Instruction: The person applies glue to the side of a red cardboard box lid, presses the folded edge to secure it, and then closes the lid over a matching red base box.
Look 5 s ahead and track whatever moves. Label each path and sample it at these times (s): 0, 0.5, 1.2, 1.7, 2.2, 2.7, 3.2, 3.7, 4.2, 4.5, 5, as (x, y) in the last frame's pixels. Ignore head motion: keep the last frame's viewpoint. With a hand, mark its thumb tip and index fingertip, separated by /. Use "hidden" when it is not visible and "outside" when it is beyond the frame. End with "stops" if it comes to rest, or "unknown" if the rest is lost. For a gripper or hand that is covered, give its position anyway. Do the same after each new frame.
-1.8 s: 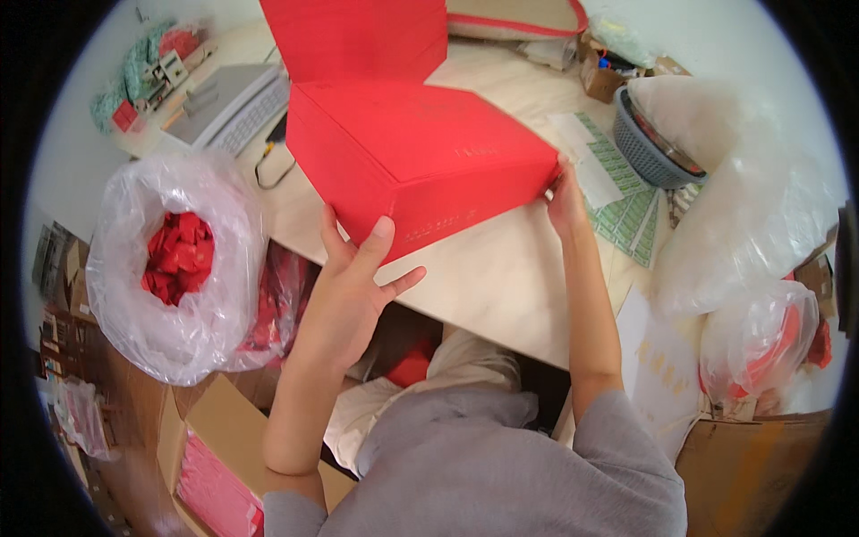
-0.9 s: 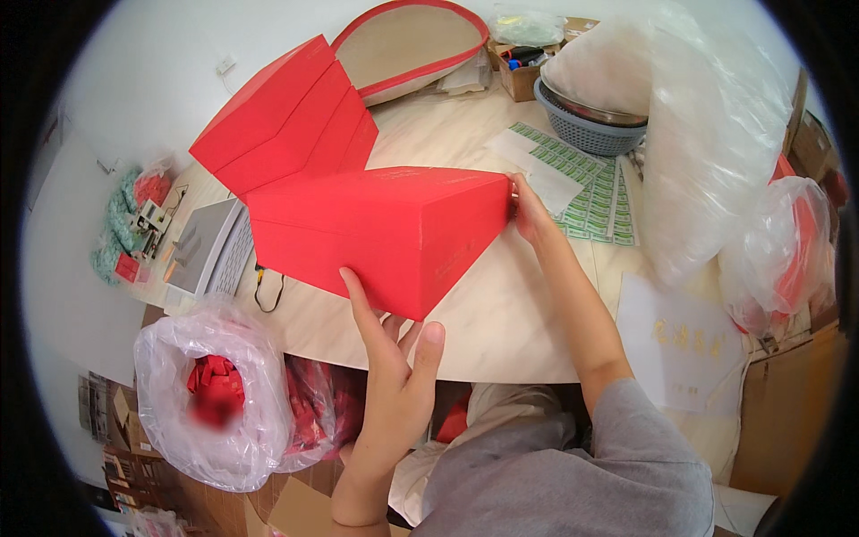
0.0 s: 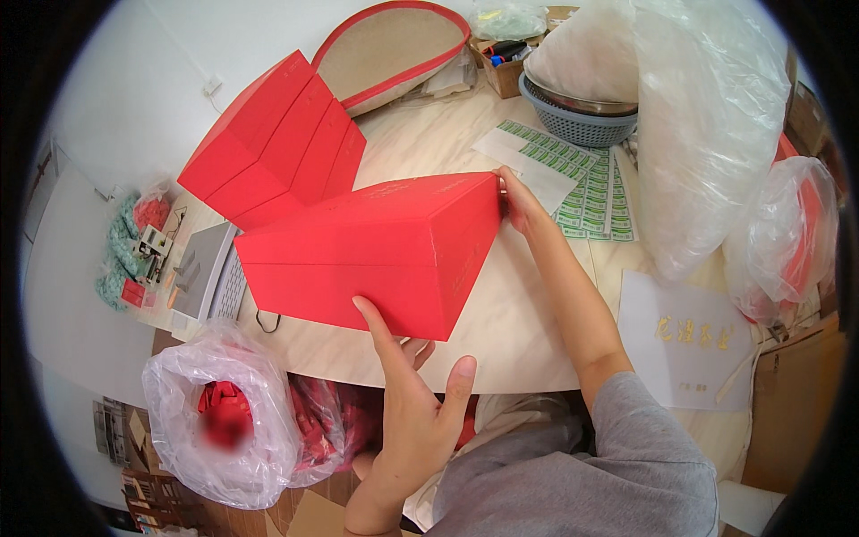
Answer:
red gift box with gold lettering: (378, 251) (375, 251) (378, 252) (352, 262) (346, 273) (350, 274) (358, 288) (393, 263) (396, 272) (375, 270) (358, 271)
left hand: (470, 358)/(363, 303) (470, 359)/(362, 303) (472, 359)/(363, 306) (353, 351)/(285, 321) (285, 365)/(268, 343) (292, 371)/(275, 352) (331, 388)/(297, 372) (423, 384)/(340, 340) (427, 382)/(349, 339) (374, 378)/(310, 342) (332, 372)/(287, 343)
right hand: (494, 170)/(483, 182) (494, 171)/(484, 182) (495, 171)/(486, 183) (485, 173)/(476, 187) (474, 168)/(477, 165) (471, 170)/(474, 160) (490, 159)/(489, 152) (526, 158)/(509, 166) (526, 163)/(508, 170) (524, 159)/(511, 163) (507, 160)/(500, 158)

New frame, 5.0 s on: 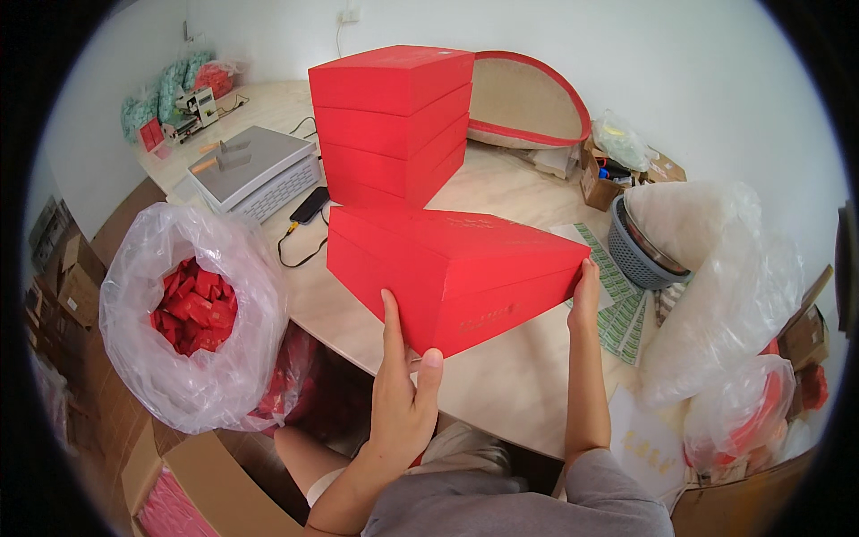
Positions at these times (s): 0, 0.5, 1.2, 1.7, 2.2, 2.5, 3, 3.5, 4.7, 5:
red gift box with gold lettering: (450, 271) (447, 275) (442, 279) (435, 279) (435, 278) (433, 281) (437, 296) (453, 305) (485, 318) (485, 318)
empty clear plastic bag: hidden hidden hidden hidden hidden hidden hidden hidden (426, 429) (320, 439)
left hand: (436, 347)/(381, 295) (424, 345)/(382, 301) (350, 345)/(355, 333) (364, 372)/(361, 347) (361, 369)/(362, 345) (351, 340)/(345, 333) (337, 330)/(342, 322) (375, 371)/(362, 357) (368, 471)/(349, 424) (276, 424)/(282, 403)
right hand: (589, 259)/(580, 253) (586, 258)/(579, 252) (570, 259)/(568, 255) (558, 263)/(558, 269) (555, 265)/(556, 270) (562, 268)/(560, 276) (579, 280)/(581, 288) (734, 400)/(748, 391) outside/(342, 531) (383, 474)/(382, 449)

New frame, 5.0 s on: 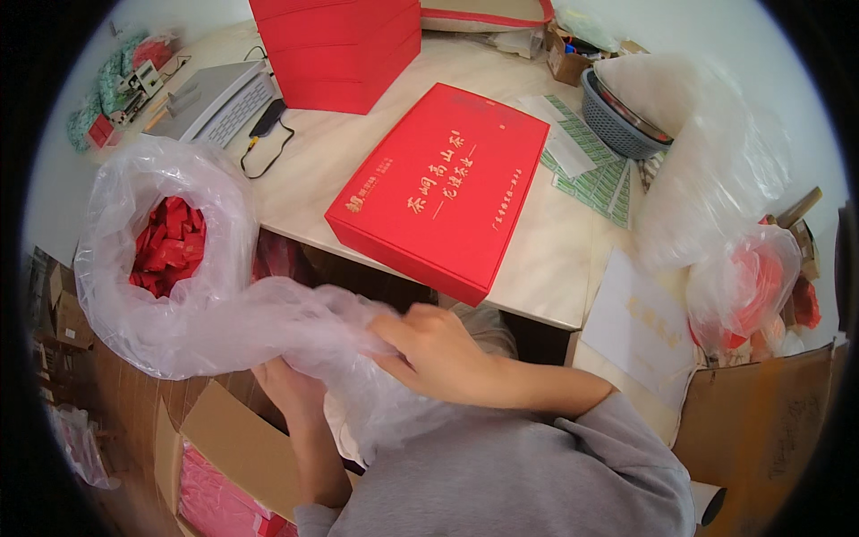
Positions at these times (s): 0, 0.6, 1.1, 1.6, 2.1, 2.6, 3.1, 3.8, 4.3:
red gift box with gold lettering: (440, 188) (443, 188) (442, 188) (441, 189) (442, 189) (441, 187) (441, 183) (390, 151) (387, 138)
empty clear plastic bag: (302, 336) (330, 271) (323, 264) (322, 264) (324, 264) (324, 266) (331, 298) (254, 218) (228, 199)
left hand: (256, 335)/(260, 311) (300, 252)/(296, 239) (330, 227)/(325, 217) (335, 228)/(327, 216) (318, 227)/(322, 217) (331, 233)/(322, 226) (337, 254)/(329, 238) (232, 157)/(246, 141) (224, 131)/(236, 120)
right hand: (374, 359)/(368, 327) (469, 307)/(488, 257) (485, 296)/(490, 260) (484, 304)/(486, 261) (482, 302)/(486, 261) (500, 276)/(488, 262) (522, 256)/(508, 240) (453, 268)/(459, 202) (447, 241)/(456, 161)

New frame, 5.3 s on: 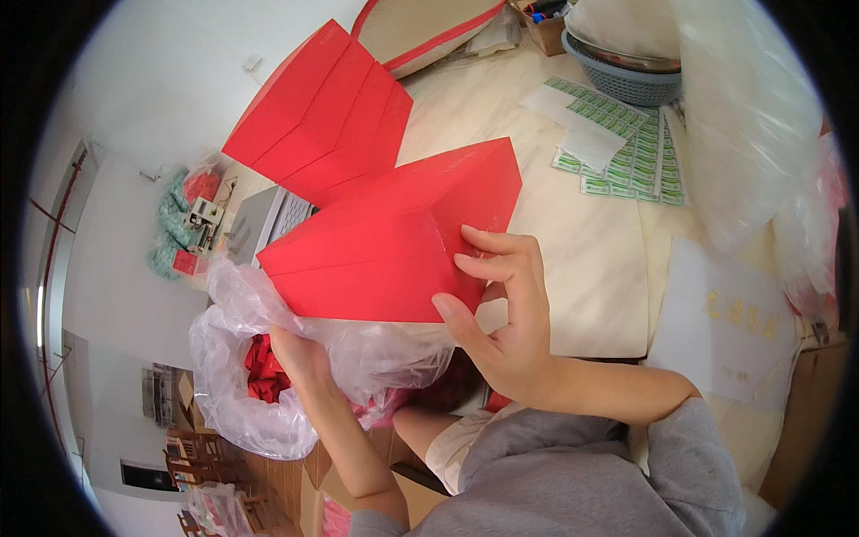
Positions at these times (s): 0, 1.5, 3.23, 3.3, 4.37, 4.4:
red gift box with gold lettering: (396, 235) (402, 241) (377, 216) (376, 213) (358, 170) (359, 170)
empty clear plastic bag: (322, 336) (335, 349) (318, 312) (320, 309) (412, 289) (414, 289)
left hand: (276, 298)/(285, 275) (280, 306)/(288, 283) (265, 271)/(273, 252) (266, 269)/(274, 250) (423, 269)/(418, 261) (426, 273)/(421, 266)
right hand: (441, 300)/(464, 259) (452, 311)/(461, 294) (449, 281)/(410, 221) (445, 268)/(413, 194) (336, 197)/(355, 101) (337, 197)/(357, 103)

